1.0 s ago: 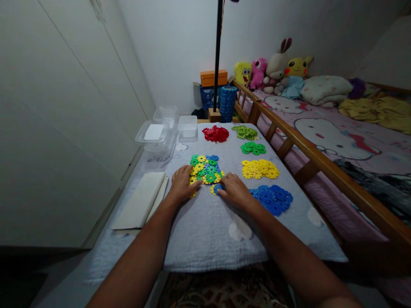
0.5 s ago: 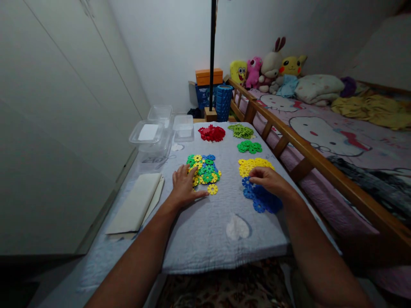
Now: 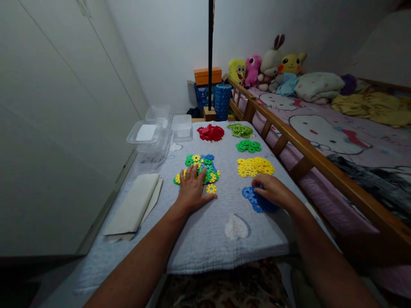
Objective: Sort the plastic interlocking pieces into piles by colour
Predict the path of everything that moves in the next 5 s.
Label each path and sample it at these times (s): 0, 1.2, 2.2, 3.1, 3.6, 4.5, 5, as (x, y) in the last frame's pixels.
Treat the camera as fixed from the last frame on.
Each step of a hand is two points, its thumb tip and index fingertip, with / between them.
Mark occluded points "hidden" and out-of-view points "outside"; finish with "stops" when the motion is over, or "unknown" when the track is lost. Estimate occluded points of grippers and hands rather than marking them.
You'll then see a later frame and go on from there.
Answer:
yellow flower-shaped piece: hidden hidden (217, 171) (251, 162) (254, 161) (259, 169) hidden
left hand: (215, 195)/(206, 170) (203, 190)/(193, 169) (201, 180)/(193, 165) (197, 178)/(191, 166) (197, 179)/(191, 166) (197, 179)/(192, 166) (201, 196)/(194, 167)
right hand: (255, 189)/(252, 189) (238, 159)/(238, 153) (217, 175)/(213, 171) (250, 164)/(247, 158) (253, 163)/(250, 161) (257, 171)/(256, 168) (213, 188)/(210, 183)

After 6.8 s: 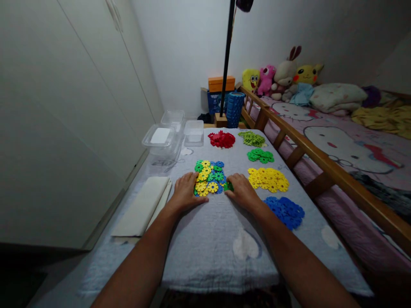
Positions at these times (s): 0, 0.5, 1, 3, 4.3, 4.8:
green flower-shaped piece: (228, 187) (255, 153) (255, 154) hidden hidden hidden
green flower-shaped piece: hidden hidden hidden (219, 175) (221, 174) (263, 156)
left hand: (206, 199)/(200, 175) (207, 193)/(203, 174) (207, 193)/(203, 174) (202, 199)/(199, 178) (204, 192)/(202, 174) (204, 190)/(202, 174)
right hand: (227, 191)/(226, 184) (256, 157)/(256, 156) (255, 152)/(255, 152) (258, 151)/(259, 152) (222, 174)/(222, 171) (263, 156)/(264, 156)

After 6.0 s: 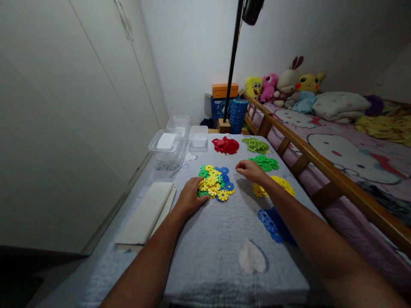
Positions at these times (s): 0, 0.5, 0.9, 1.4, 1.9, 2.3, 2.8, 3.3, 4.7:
yellow flower-shaped piece: hidden (213, 179) (214, 181) (275, 176) (278, 180) hidden hidden hidden hidden
yellow flower-shaped piece: (223, 195) (223, 195) (223, 195) (223, 195) (223, 195) (223, 195) (223, 194) (266, 177) hidden
right hand: (238, 170)/(236, 172) (211, 183)/(209, 175) (217, 180)/(214, 178) (277, 174)/(277, 173) (280, 176)/(278, 176) (226, 196)/(225, 190) (222, 198)/(222, 195) (268, 174)/(267, 173) (221, 201)/(219, 195)

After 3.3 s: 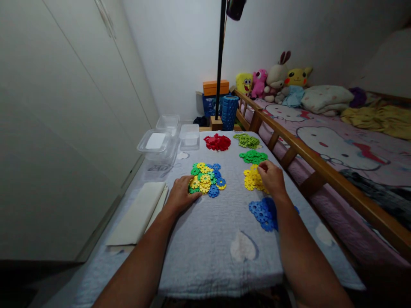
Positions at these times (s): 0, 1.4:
right hand: (258, 168)/(257, 167) (214, 197)/(211, 191)

